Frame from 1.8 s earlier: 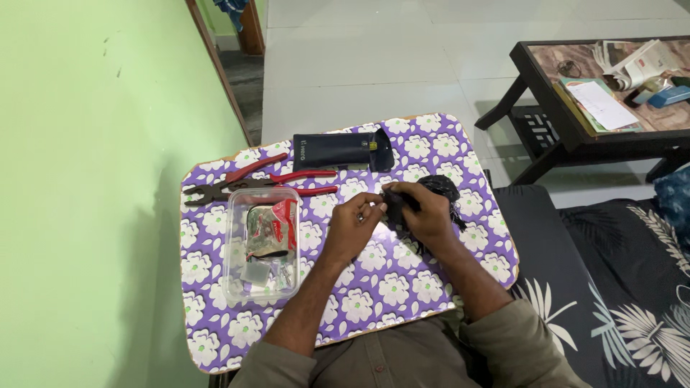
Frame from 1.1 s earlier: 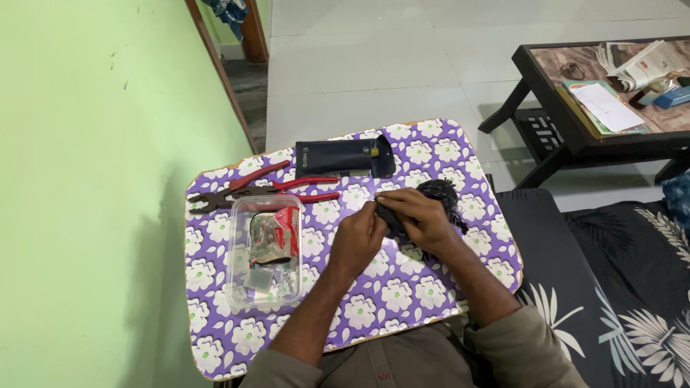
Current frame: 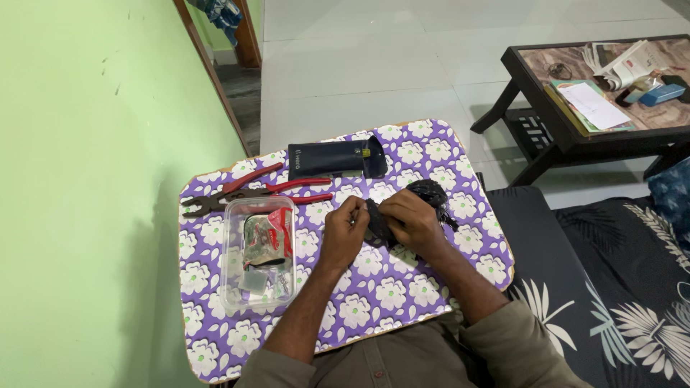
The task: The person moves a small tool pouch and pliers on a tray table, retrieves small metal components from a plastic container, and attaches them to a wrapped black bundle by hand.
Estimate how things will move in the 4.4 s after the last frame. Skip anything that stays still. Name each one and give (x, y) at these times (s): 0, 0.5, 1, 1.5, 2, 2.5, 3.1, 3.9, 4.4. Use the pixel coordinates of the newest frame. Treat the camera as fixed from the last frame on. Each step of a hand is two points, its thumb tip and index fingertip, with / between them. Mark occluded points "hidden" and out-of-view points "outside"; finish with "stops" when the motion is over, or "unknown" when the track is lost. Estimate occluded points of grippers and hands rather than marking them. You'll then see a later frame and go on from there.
black frayed rag: (418, 199) (422, 199) (423, 196) (423, 198) (423, 198) (437, 198) (433, 201) (438, 198) (443, 199)
small metal bolt: hidden (369, 208) hidden hidden hidden (351, 204) (360, 201) (359, 201) (369, 202)
left hand: (365, 208)/(367, 213) (375, 213)/(376, 206) (369, 207)/(373, 205) (371, 212)/(372, 209) (363, 203)/(366, 210) (339, 188)/(355, 195) (349, 195)/(364, 198) (359, 203)/(360, 201) (370, 207)/(370, 204)
right hand: (386, 216)/(382, 208) (389, 209)/(387, 202) (389, 206)/(382, 187) (389, 210)/(381, 200) (381, 216)/(377, 203) (403, 197)/(400, 182) (365, 225)/(363, 212) (381, 204)/(382, 196) (384, 206)/(381, 199)

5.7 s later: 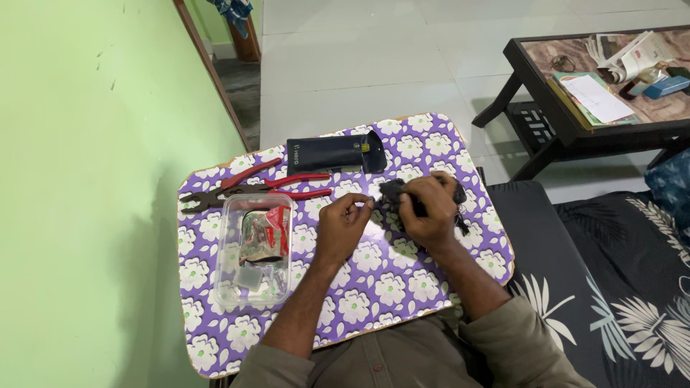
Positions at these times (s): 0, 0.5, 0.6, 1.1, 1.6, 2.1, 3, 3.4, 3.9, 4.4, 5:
right hand: (408, 191)/(408, 190) (380, 208)/(375, 197) (383, 207)/(378, 196) (385, 205)/(381, 195) (379, 214)/(372, 196) (387, 206)/(379, 196) (386, 209)/(383, 198) (388, 206)/(381, 198) (383, 209)/(381, 198) (404, 184)/(405, 170) (375, 212)/(369, 194)

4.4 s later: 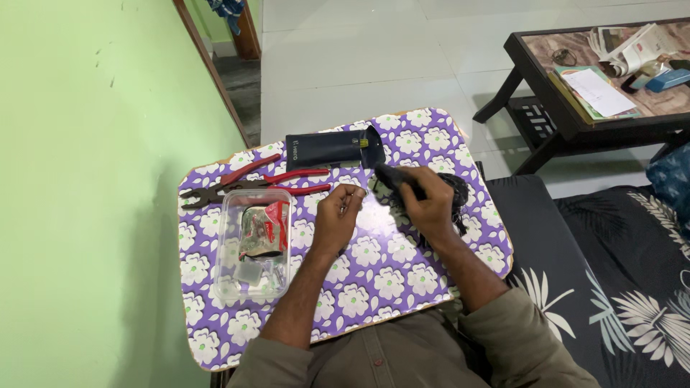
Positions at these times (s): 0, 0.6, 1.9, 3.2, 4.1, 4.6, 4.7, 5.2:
black frayed rag: (420, 186) (430, 192) (431, 192) (438, 191) (433, 193) (431, 192) (432, 194) (443, 191)
small metal bolt: (363, 194) hidden (349, 207) (370, 199) hidden hidden hidden (383, 189)
left hand: (362, 192)/(364, 196) (364, 200)/(365, 205) (343, 189)/(358, 191) (367, 200)/(362, 195) (364, 203)/(365, 199) (367, 204)/(367, 205) (368, 205)/(369, 208) (343, 181)/(356, 192)
right hand: (404, 180)/(404, 166) (375, 208)/(368, 190) (382, 201)/(379, 190) (381, 202)/(383, 190) (378, 209)/(369, 198) (388, 206)/(378, 194) (385, 208)/(378, 196) (389, 195)/(383, 184)

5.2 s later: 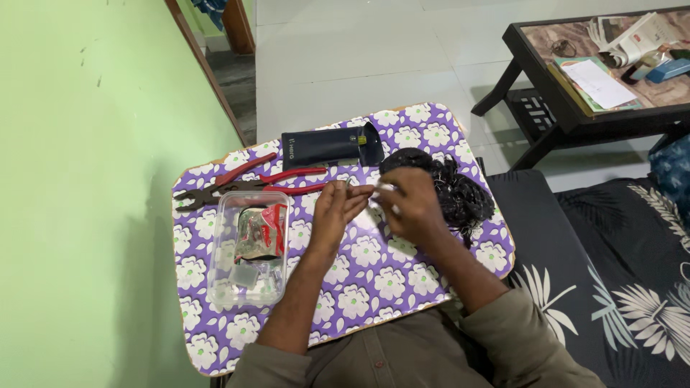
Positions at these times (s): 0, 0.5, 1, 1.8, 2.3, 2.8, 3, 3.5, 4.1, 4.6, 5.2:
small metal bolt: (381, 188) (361, 192) (356, 190) (367, 195) stops
left hand: (339, 180)/(353, 191) (348, 190)/(368, 191) (343, 190)/(363, 181) (363, 200)/(363, 190) (361, 197)/(360, 187) (368, 205)/(366, 194) (364, 201)/(361, 189) (365, 201)/(358, 182) (365, 202)/(364, 192) stops
right hand: (386, 194)/(380, 183) (369, 221)/(361, 211) (365, 219)/(363, 208) (377, 204)/(374, 190) (375, 201)/(372, 189) (378, 198)/(375, 189) (378, 200)/(375, 190) (378, 199)/(375, 190) (377, 199)/(374, 191) (405, 196)/(379, 180) (406, 194)/(383, 182)

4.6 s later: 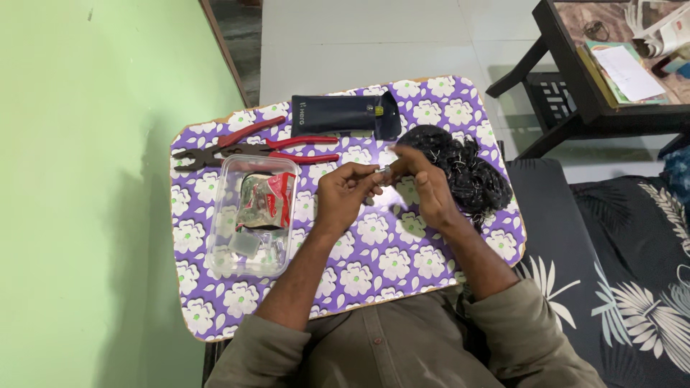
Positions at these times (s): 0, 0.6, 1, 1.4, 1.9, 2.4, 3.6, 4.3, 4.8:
right hand: (423, 174)/(395, 156) (425, 173)/(400, 158) (421, 176)/(400, 151) (414, 170)/(393, 168) (392, 182)/(393, 169) (392, 184)/(392, 171) (389, 182)/(389, 170) (387, 184)/(388, 173) (388, 179)/(383, 174)

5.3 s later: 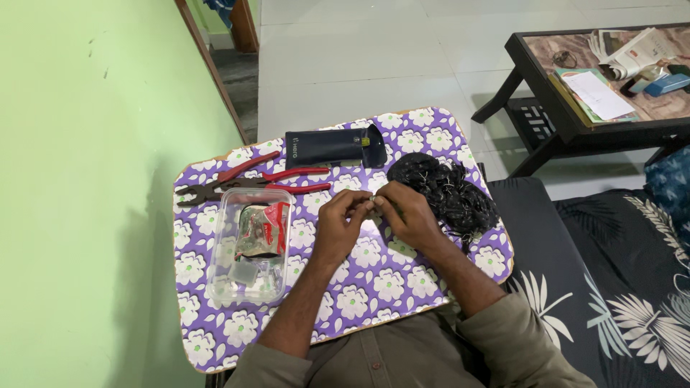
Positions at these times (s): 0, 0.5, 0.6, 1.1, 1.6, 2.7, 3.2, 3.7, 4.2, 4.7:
black frayed rag: (444, 192) (444, 192) (444, 192) (431, 196) stops
right hand: (378, 200)/(378, 197) (381, 200)/(377, 199) (382, 198)/(381, 186) (390, 193)/(388, 182) (387, 209)/(377, 195) (382, 207)/(379, 198) (375, 215)/(369, 191) (386, 207)/(378, 193) (380, 208)/(370, 193) (382, 209)/(376, 193)

